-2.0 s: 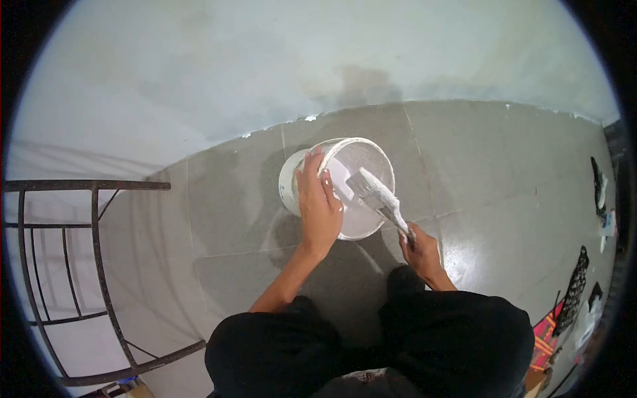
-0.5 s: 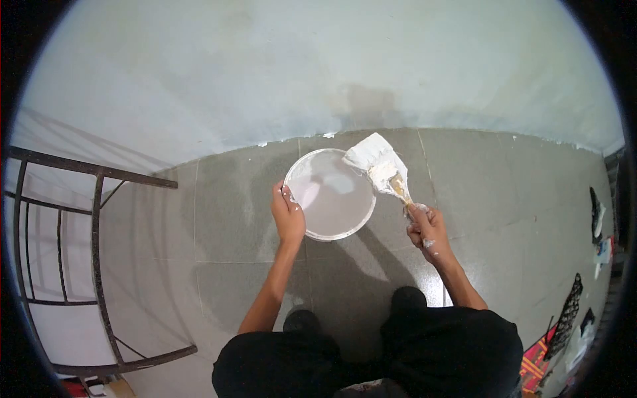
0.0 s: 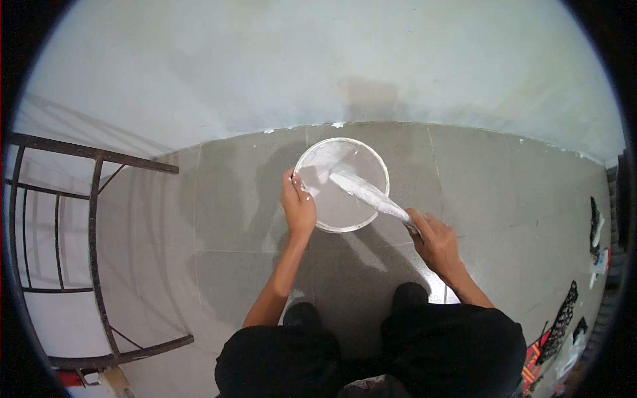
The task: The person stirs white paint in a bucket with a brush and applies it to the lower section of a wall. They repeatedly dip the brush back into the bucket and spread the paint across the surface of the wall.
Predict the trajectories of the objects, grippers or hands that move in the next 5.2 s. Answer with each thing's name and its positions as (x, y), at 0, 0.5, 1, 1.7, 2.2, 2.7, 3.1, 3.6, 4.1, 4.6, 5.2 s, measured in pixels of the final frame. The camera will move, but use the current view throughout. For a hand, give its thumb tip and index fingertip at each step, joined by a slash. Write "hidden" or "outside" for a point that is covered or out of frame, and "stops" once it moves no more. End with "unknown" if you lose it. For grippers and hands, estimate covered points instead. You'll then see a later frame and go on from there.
white plastic paint bucket: (340, 185) (343, 185) (349, 188) (362, 198) (351, 196) (339, 193) stops
wide paintbrush with wooden handle: (376, 199) (378, 198) (401, 138) (390, 115) (420, 78) (387, 134) (378, 114) (384, 92) (391, 133) (412, 76) (382, 138)
left hand: (296, 177)/(296, 169) (297, 177)/(298, 169) (304, 186)/(303, 173) (322, 204)/(320, 183) (308, 200)/(307, 186) (297, 203)/(296, 190) stops
right hand: (409, 229)/(409, 212) (406, 229)/(409, 215) (414, 155)/(412, 165) (396, 123)/(393, 133) (437, 113)/(425, 126) (393, 146)/(388, 155) (383, 124)/(379, 132) (401, 121)/(393, 136) (395, 144)/(391, 156) (425, 103)/(414, 115) (387, 150)/(382, 160)

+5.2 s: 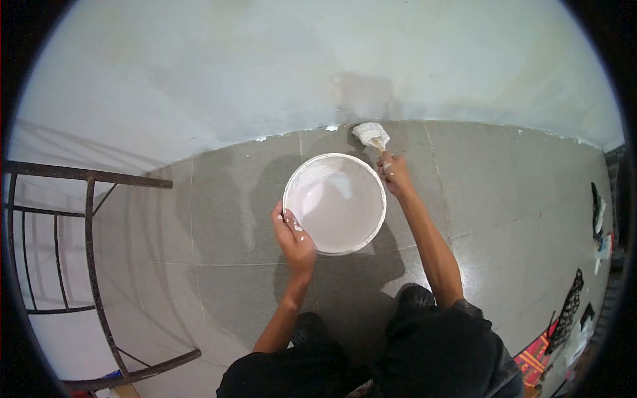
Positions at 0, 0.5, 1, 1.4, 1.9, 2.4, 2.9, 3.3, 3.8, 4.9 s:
wide paintbrush with wooden handle: (376, 140) (363, 117) (358, 136) (341, 124) (355, 30) (335, 132) (329, 53) (376, 110) (377, 101) (392, 103)
right hand: (382, 152)/(378, 163) (370, 128)/(368, 137) (379, 146)/(382, 147) (362, 128)/(362, 130) (391, 41)/(390, 42) (357, 140)/(359, 140) (357, 53)/(355, 51) (406, 130)/(407, 123) (398, 104)/(399, 106) (408, 108)/(411, 112)

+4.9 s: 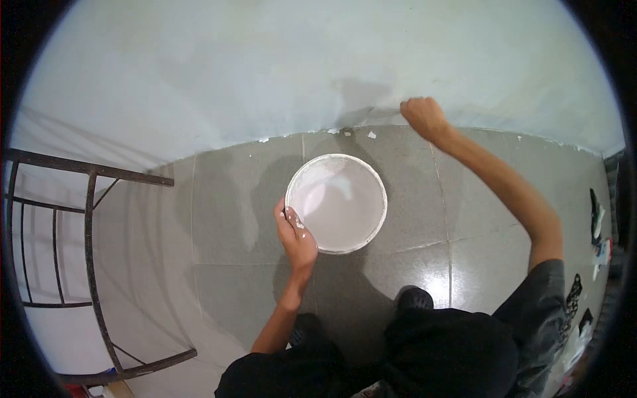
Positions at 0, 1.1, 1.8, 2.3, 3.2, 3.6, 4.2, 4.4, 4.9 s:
white plastic paint bucket: (335, 204) (386, 217) (394, 218) (374, 206) (452, 196) stops
wide paintbrush with wooden handle: (394, 106) (398, 222) (389, 214) (404, 211) (507, 170) (511, 151) (508, 138) (510, 132) (565, 105)
left hand: (288, 209)/(289, 198) (359, 217)/(351, 192) (370, 214)/(362, 190) (350, 194)/(342, 174) (421, 198)/(415, 190) (426, 199)/(416, 192) stops
right hand: (410, 112)/(412, 116) (421, 237)/(427, 233) (404, 225)/(411, 222) (429, 231)/(434, 230) (529, 191)/(520, 202) (518, 167)/(514, 174) (511, 146)/(509, 152) (514, 140)/(512, 146) (571, 126)/(566, 133)

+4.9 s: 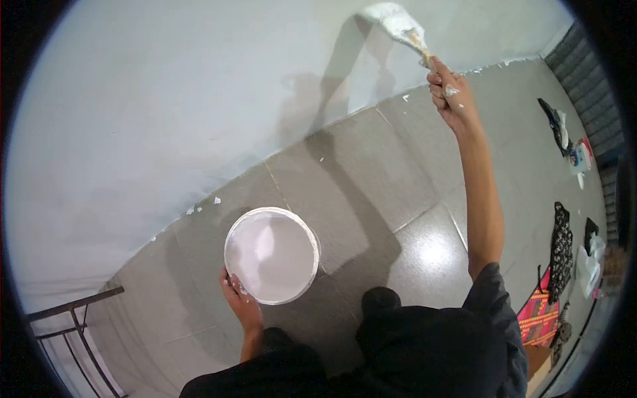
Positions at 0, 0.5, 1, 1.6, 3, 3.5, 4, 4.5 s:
wide paintbrush with wooden handle: (408, 34) (382, 116) (401, 74) (388, 115) (373, 121) (370, 112) (381, 57) (372, 75)
right hand: (435, 60)/(431, 75) (393, 123)/(391, 132) (417, 79)/(413, 88) (404, 123)/(402, 135) (385, 126)/(384, 136) (382, 116)/(382, 126) (406, 68)/(404, 82) (390, 99)/(384, 110)

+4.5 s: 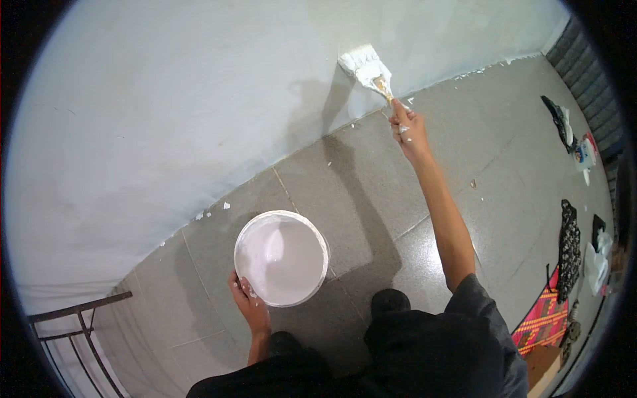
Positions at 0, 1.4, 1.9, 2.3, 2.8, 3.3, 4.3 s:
wide paintbrush with wooden handle: (376, 79) (399, 89) (401, 108) (368, 126) (370, 89) (365, 64) (360, 135)
right hand: (395, 101)/(389, 113) (413, 97)/(409, 108) (412, 119)/(410, 129) (380, 135)/(380, 144) (387, 97)/(387, 111) (384, 93)/(380, 109) (369, 144)/(368, 154)

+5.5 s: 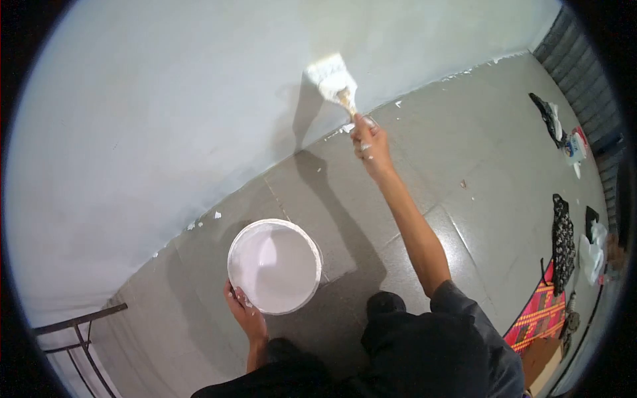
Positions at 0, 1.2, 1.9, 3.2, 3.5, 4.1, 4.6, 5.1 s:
white plastic paint bucket: (275, 267) (274, 266) (274, 266) (269, 269) (270, 269) (275, 266) (275, 267) (285, 256)
wide paintbrush with wooden handle: (340, 91) (335, 82) (332, 130) (273, 267) (315, 260) (310, 265) (308, 264) (315, 219)
left hand: (237, 289)/(234, 279) (237, 289)/(234, 279) (237, 289)/(233, 278) (238, 287)/(234, 286) (238, 286)/(234, 285) (236, 288)/(235, 285) (237, 288)/(235, 286) (242, 267)/(243, 270)
right hand: (358, 118)/(353, 130) (359, 92)/(359, 110) (349, 147)/(348, 165) (297, 277)/(305, 269) (351, 281)/(346, 270) (343, 285)/(340, 276) (343, 283)/(346, 278) (356, 232)/(362, 248)

